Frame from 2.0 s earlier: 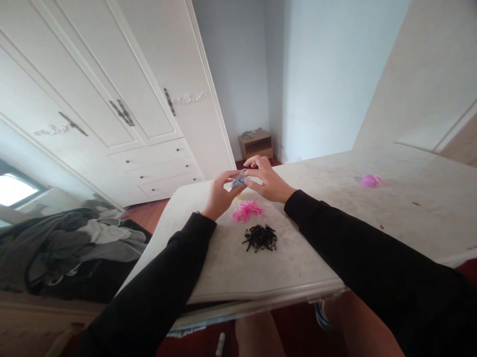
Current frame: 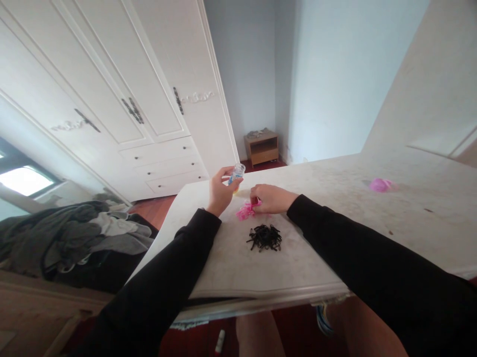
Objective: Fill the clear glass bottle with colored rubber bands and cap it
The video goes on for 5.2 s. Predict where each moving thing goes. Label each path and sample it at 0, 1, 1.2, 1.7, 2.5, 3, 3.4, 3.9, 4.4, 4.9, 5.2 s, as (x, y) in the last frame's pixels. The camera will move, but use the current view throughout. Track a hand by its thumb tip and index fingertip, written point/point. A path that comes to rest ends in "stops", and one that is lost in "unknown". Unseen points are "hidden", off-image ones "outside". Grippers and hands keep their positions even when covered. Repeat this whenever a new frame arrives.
clear glass bottle: (236, 176) (243, 181) (243, 182) (243, 183) (242, 180) (243, 184) (242, 182) (242, 183) (242, 185) (243, 185) (239, 182)
bunch of pink rubber bands: (253, 203) (254, 179) (254, 180) (251, 181) (240, 171) (249, 182) (246, 180) (245, 182) (246, 183) (246, 183) (243, 180)
left hand: (240, 178)/(236, 169) (248, 185)/(249, 177) (249, 186)/(250, 179) (250, 187)/(250, 178) (243, 177)/(233, 160) (252, 187)/(251, 179) (252, 185)/(249, 176) (252, 186)/(251, 177) (254, 187)/(251, 179) (252, 188)/(252, 180) (249, 183)/(246, 175)
right hand: (255, 208)/(255, 208) (254, 180)/(258, 185) (254, 181)/(256, 183) (256, 181)/(253, 185) (258, 169)/(255, 168) (247, 188)/(246, 186) (250, 178)/(252, 183) (247, 188)/(245, 187) (249, 180)/(250, 186) (244, 190)/(247, 189) (248, 182)/(248, 181)

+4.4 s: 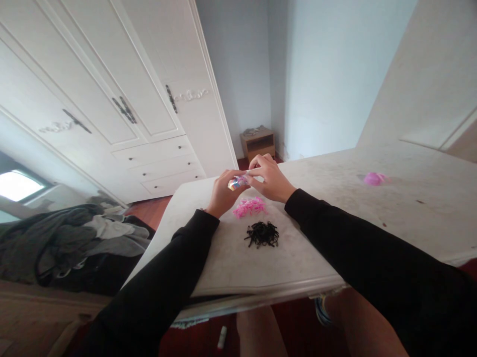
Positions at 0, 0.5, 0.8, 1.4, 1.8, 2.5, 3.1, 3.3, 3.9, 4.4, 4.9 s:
clear glass bottle: (238, 182) (239, 183) (235, 180) (228, 174) (230, 174) (231, 175) (233, 176) (235, 179) (239, 183) stops
bunch of pink rubber bands: hidden hidden hidden (250, 204) (250, 206) (253, 205) (252, 201) (255, 189) (255, 181) (248, 181) (246, 181)
left hand: (250, 184)/(247, 177) (248, 185)/(249, 177) (245, 181)/(242, 173) (234, 176)/(229, 169) (235, 178)/(231, 170) (236, 178)/(232, 171) (238, 181)/(235, 173) (240, 183)/(238, 176) (245, 189)/(245, 180) (246, 187)/(245, 179) (248, 186)/(246, 178)
right hand: (245, 177)/(246, 184) (240, 187)/(244, 187) (244, 180)/(244, 179) (247, 215)/(241, 199) (248, 203)/(242, 200) (253, 204)/(258, 198) (259, 202)/(259, 201) (259, 191)/(260, 190) (257, 185)/(258, 184) (253, 179)/(249, 181) (253, 178)/(249, 178)

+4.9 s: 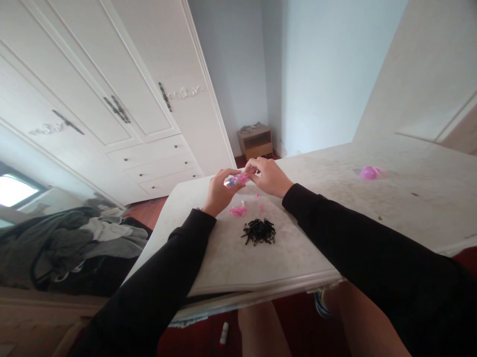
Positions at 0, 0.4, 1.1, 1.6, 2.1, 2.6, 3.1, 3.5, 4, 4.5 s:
clear glass bottle: (236, 179) (236, 180) (235, 179) (236, 178) (234, 179) (234, 179) (224, 173) (225, 172) (225, 173) (228, 175)
bunch of pink rubber bands: (242, 178) (242, 179) (239, 178) (240, 176) (239, 177) (238, 177) (224, 171) (224, 170) (225, 170) hidden
bunch of pink rubber bands: (238, 210) (238, 210) (238, 210) (238, 210) (238, 210) (238, 210) (238, 210) (235, 212) (235, 210) (247, 175)
left hand: (244, 183)/(242, 175) (244, 183)/(242, 175) (245, 180)/(240, 174) (244, 180)/(240, 173) (244, 180)/(242, 174) (243, 178)/(242, 172) (226, 170)/(221, 166) (227, 170)/(223, 166) (227, 171)/(224, 166) (230, 178)/(232, 169)
right hand: (248, 175)/(245, 175) (249, 176)/(247, 179) (243, 177)/(237, 169) (247, 169)/(241, 163) (241, 176)/(236, 168) (242, 174)/(236, 167) (245, 197)/(247, 196) (235, 213)/(233, 206) (238, 212)/(238, 212) (249, 177)/(250, 179)

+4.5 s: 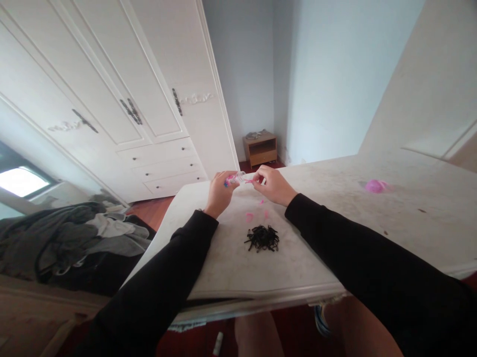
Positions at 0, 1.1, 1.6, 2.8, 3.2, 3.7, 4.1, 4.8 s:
bunch of pink rubber bands: hidden hidden hidden (263, 203) (266, 213) (249, 211) (248, 215) (250, 178)
left hand: (235, 183)/(238, 175) (246, 185)/(247, 176) (250, 188)/(251, 181) (237, 179)/(233, 171) (238, 180)/(234, 171) (239, 180)/(236, 172) (240, 180)/(236, 172) (245, 185)/(245, 177)
right hand: (255, 183)/(256, 185) (257, 175)/(254, 174) (244, 189)/(244, 190) (264, 204)/(263, 207) (267, 216)/(265, 216) (250, 210)/(247, 211) (249, 219)/(248, 216) (255, 178)/(255, 181)

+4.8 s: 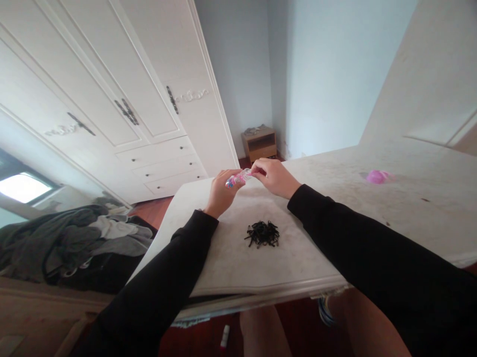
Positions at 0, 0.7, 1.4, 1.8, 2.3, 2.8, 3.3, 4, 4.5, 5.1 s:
clear glass bottle: (236, 179) (244, 180) (246, 182) (245, 185) (246, 182) (241, 184) (245, 184) (246, 182) (238, 176) (240, 177)
left hand: (244, 182)/(243, 173) (247, 182)/(246, 172) (248, 184)/(248, 174) (251, 186)/(251, 177) (248, 182)/(248, 172) (251, 186)/(251, 176) (249, 184)/(249, 174) (249, 182)/(249, 172) (237, 174)/(234, 165) (241, 176)/(238, 167)
right hand: (254, 174)/(254, 177) (252, 166)/(250, 173) (252, 166)/(252, 178) (246, 179)/(246, 186) (248, 172)/(248, 182) (245, 180)/(247, 186) (248, 173)/(249, 182) (248, 169)/(250, 181) (253, 203)/(258, 201) (263, 232)/(263, 230)

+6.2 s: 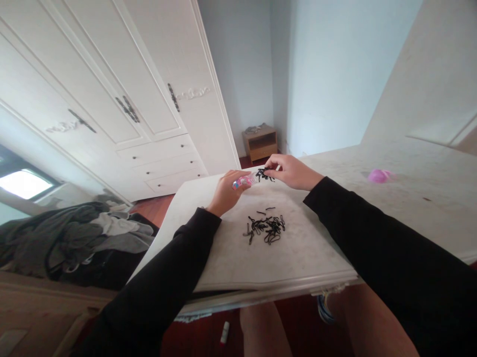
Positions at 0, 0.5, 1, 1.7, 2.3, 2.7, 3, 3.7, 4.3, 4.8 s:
bunch of black rubber bands: (263, 176) (262, 179) (258, 180) (255, 180) stops
right hand: (263, 173)/(265, 173) (259, 180)/(261, 178) (259, 181)/(260, 185) (263, 180)/(259, 183) (261, 177)/(259, 181) (263, 176)/(260, 178) (266, 174)/(262, 177) (265, 179)/(257, 182) (266, 179)/(263, 185) (266, 182)/(259, 185)

